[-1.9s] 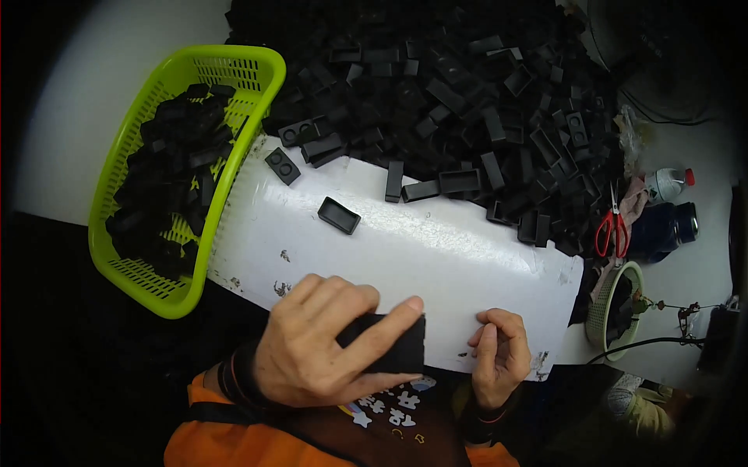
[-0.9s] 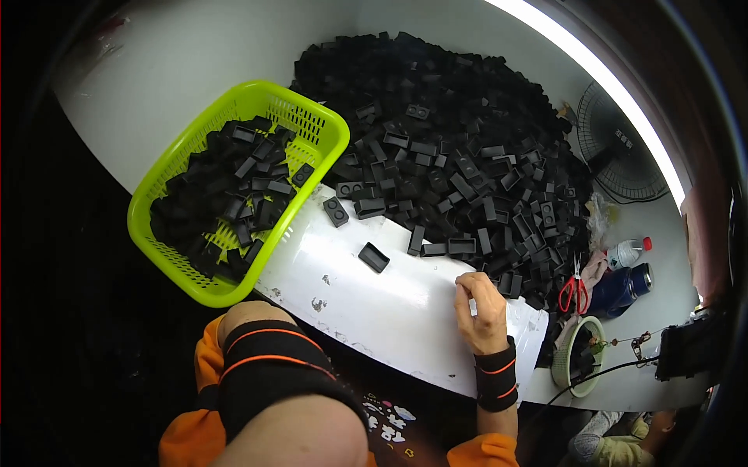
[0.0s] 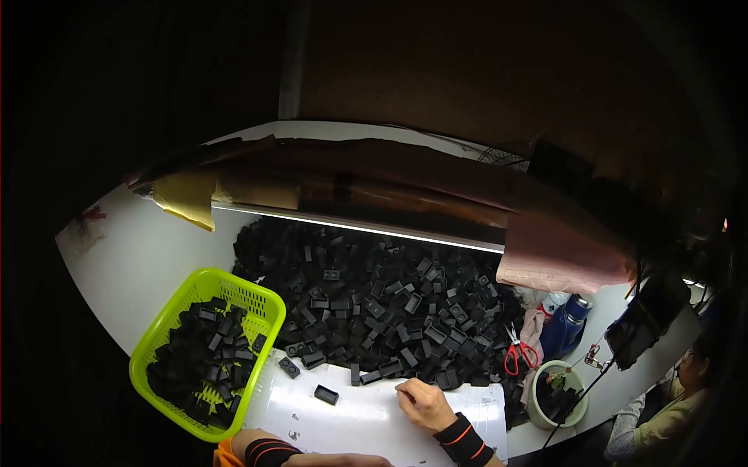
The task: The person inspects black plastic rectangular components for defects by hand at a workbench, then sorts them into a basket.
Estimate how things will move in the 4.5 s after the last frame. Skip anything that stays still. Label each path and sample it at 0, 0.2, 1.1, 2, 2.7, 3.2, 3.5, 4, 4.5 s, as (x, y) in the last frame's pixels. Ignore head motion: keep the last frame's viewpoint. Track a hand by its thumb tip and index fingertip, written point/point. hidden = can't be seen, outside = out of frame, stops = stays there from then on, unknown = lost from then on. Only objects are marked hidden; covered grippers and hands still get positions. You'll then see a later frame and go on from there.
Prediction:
black rectangular plastic component: (326, 395) (326, 395) (333, 403) (393, 439) stops
black rectangular plastic component: (370, 377) (370, 377) (370, 377) (370, 377) (373, 399) (342, 433) (361, 439) stops
black rectangular plastic component: hidden hidden hidden hidden hidden (441, 428) (433, 423) (429, 447) (338, 438)
black rectangular plastic component: hidden hidden hidden hidden hidden (451, 452) (446, 429) outside (429, 444)
left hand: outside outside (337, 413)/(331, 391) (355, 420)/(357, 392) (370, 409)/(376, 392) (351, 433)/(346, 415) (376, 452)/(367, 410) outside/(430, 442) (337, 456)/(333, 419)
right hand: (400, 395)/(400, 389) (391, 372)/(384, 358) (406, 441)/(399, 429) (431, 424)/(433, 410) (425, 398)/(417, 381) (452, 446)/(455, 429) (444, 429)/(444, 416) (457, 451)/(445, 446) (427, 439)/(437, 419)

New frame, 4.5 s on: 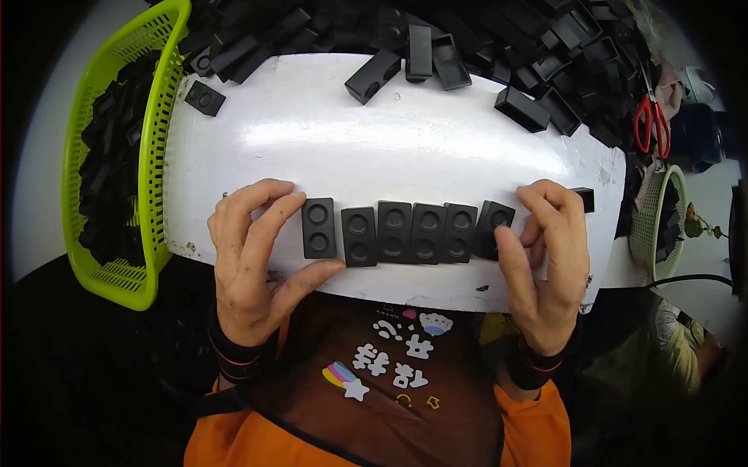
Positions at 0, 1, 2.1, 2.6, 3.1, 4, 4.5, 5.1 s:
black rectangular plastic component: (427, 233) (427, 233) (427, 233) (427, 233) (436, 256) (432, 264) (437, 253) (438, 280)
black rectangular plastic component: (458, 233) (458, 233) (458, 233) (490, 230) (461, 262) (453, 264) (459, 253) (461, 281)
black rectangular plastic component: (394, 231) (394, 231) (394, 231) (394, 231) (401, 243) (412, 263) (415, 253) (414, 271)
black rectangular plastic component: (359, 236) (359, 236) (359, 236) (387, 236) (388, 250) (388, 268) (392, 254) (390, 272)
black rectangular plastic component: (318, 228) (326, 234) (329, 239) (367, 254) (349, 238) (366, 261) (366, 267) (367, 275)
black rectangular plastic component: (492, 230) (487, 245) (503, 225) (516, 240) (498, 250) (472, 263) (474, 252) (483, 282)
left hand: (324, 259)/(297, 192) (307, 282)/(252, 221) (336, 276)/(305, 205) (370, 282)/(350, 208) (348, 286)/(396, 195) (386, 300)/(400, 241) (386, 188)/(380, 187) (357, 265)/(349, 248)
right hand: (497, 233)/(524, 194) (578, 285)/(605, 250) (484, 257)/(529, 196) (472, 268)/(544, 205) (478, 275)/(441, 200) (431, 290)/(456, 229) (467, 201)/(488, 204) (493, 275)/(518, 256)

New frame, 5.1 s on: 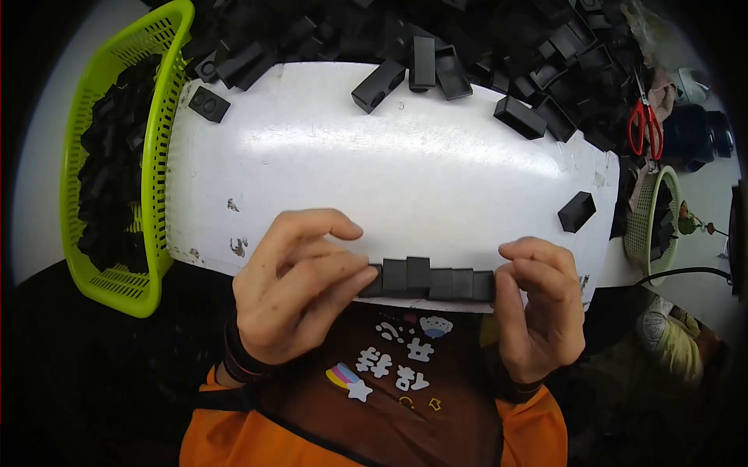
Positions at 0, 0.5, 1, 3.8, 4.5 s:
black rectangular plastic component: (422, 63) (422, 63) (422, 63) (337, 228) (337, 232)
black rectangular plastic component: (452, 74) (452, 74) (452, 74) (450, 255) (446, 240)
left hand: (363, 270)/(356, 254) (465, 288)/(483, 215) (224, 140)/(201, 81) (326, 262)/(329, 244) (410, 281)/(414, 195)
right hand: (492, 278)/(516, 259) (518, 247)/(507, 225) (592, 251)/(601, 226) (441, 207)/(481, 226) (452, 255)/(459, 151)

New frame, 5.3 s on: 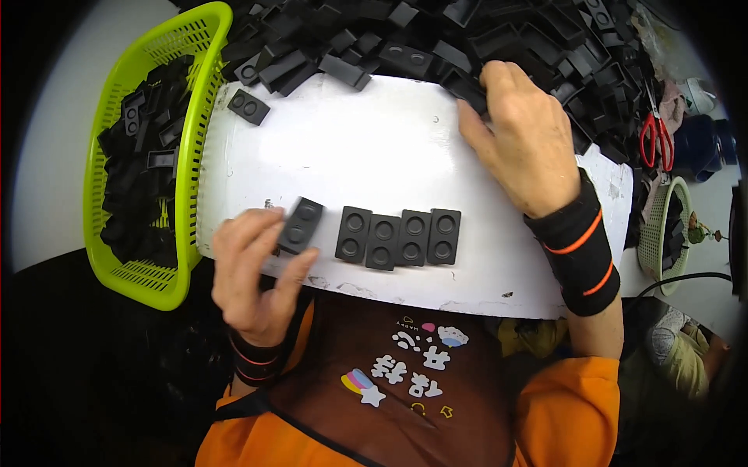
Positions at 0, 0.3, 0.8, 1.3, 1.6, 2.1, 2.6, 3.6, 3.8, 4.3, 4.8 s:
black rectangular plastic component: (443, 236) (443, 236) (466, 238) (468, 246) stops
black rectangular plastic component: (413, 238) (413, 238) (441, 236) stops
black rectangular plastic component: (300, 225) (330, 238) hidden hidden hidden (362, 232) stops
black rectangular plastic component: (465, 90) (536, 198) (491, 241) (494, 248) (494, 248) (506, 250) (533, 279) (536, 282) (658, 221) (673, 237) hidden
black rectangular plastic component: (345, 71) (345, 71) (345, 71) (345, 71) (345, 71) (345, 71) (345, 71) (345, 71) (345, 71) (339, 67) (305, 219)
left hand: (317, 254)/(285, 227) (357, 273)/(324, 214) (421, 278)/(439, 191) (414, 283)/(420, 194) (407, 293)/(408, 195) (378, 296)/(327, 191) (494, 317)/(520, 215) (488, 315)/(514, 230) (361, 190)/(358, 127) (360, 88)/(358, 46) (315, 260)/(302, 190)
right hand: (461, 107)/(486, 96) (527, 218)/(547, 199) (471, 276)/(487, 197) (474, 296)/(531, 189) (484, 291)/(544, 198) (497, 278)/(553, 196) (496, 303)/(670, 221) (504, 312)/(642, 214) (639, 238)/(692, 223) (668, 226)/(679, 220) (526, 275)/(551, 221)

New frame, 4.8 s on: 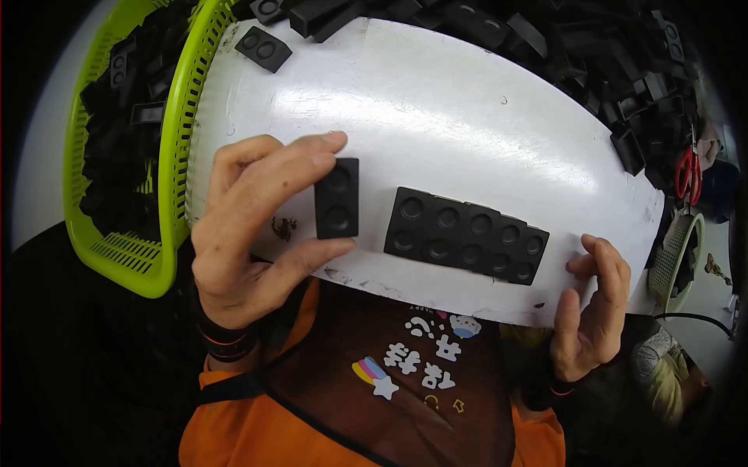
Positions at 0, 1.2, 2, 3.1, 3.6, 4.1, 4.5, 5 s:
black rectangular plastic component: (337, 198) (584, 303) (590, 309) (606, 306) (627, 311) (614, 313) (578, 329) (576, 336)
left hand: (338, 247)/(337, 160) (479, 330)/(500, 192) (589, 303)/(619, 246) (576, 325)/(598, 251) (582, 362)/(625, 278) (583, 346)/(624, 259) (596, 325)/(631, 263) (600, 317)/(625, 278)
right hand: (561, 289)/(599, 241) (492, 277)/(616, 272) (508, 325)/(628, 332) (560, 328)/(650, 306) (617, 328)/(675, 275) (589, 330)/(660, 293) (499, 344)/(597, 343) (491, 354)/(591, 352)

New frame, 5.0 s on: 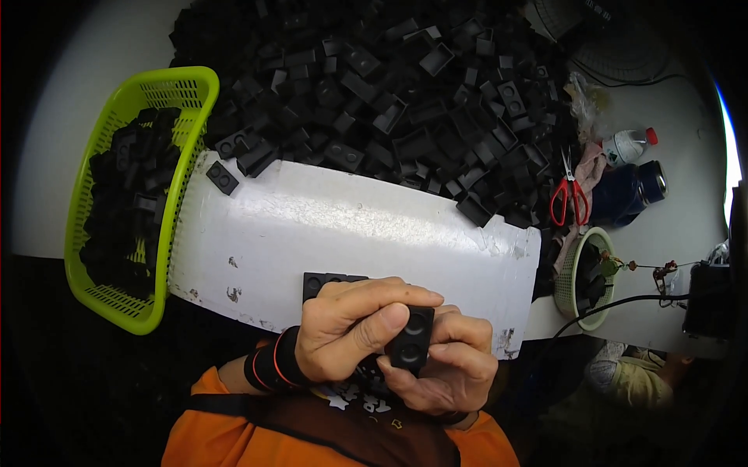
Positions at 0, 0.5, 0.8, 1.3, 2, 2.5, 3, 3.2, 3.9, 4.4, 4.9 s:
black rectangular plastic component: hidden (403, 300) (403, 300) (398, 302) (394, 310) (403, 309) (403, 309) (420, 313) hidden hidden hidden
black rectangular plastic component: hidden (354, 293) (354, 293) (354, 293) (347, 307) (363, 302) stops
black rectangular plastic component: hidden (333, 291) (333, 291) (333, 289) (325, 302) (332, 301) (332, 301) (327, 304) (360, 298) (354, 296) (349, 295)
black rectangular plastic component: (313, 286) (313, 286) (313, 286) (318, 283) (321, 288) (311, 289) (325, 303) (315, 297) (360, 300) (383, 306) (336, 293)
black rectangular plastic component: (410, 339) (504, 305) (452, 305) (418, 305) (417, 308) (423, 310) (428, 323) (434, 316) (500, 313) (444, 310) (417, 300)
left hand: (403, 315)/(436, 293) (308, 259)/(318, 228) (319, 328)/(304, 264) (326, 321)/(331, 267) (313, 340)/(317, 311) (308, 292)/(298, 262) (324, 339)/(315, 286) (322, 338)/(307, 281) (339, 335)/(339, 279) (348, 326)/(368, 278) (318, 337)/(343, 260)
right hand: (364, 365)/(429, 349) (482, 329)/(520, 313) (441, 328)/(468, 310) (403, 326)/(419, 277) (404, 338)/(409, 315) (420, 324)/(447, 286) (410, 344)/(434, 294) (417, 341)/(451, 291) (472, 331)/(520, 295) (434, 326)/(457, 287) (401, 335)/(414, 271)

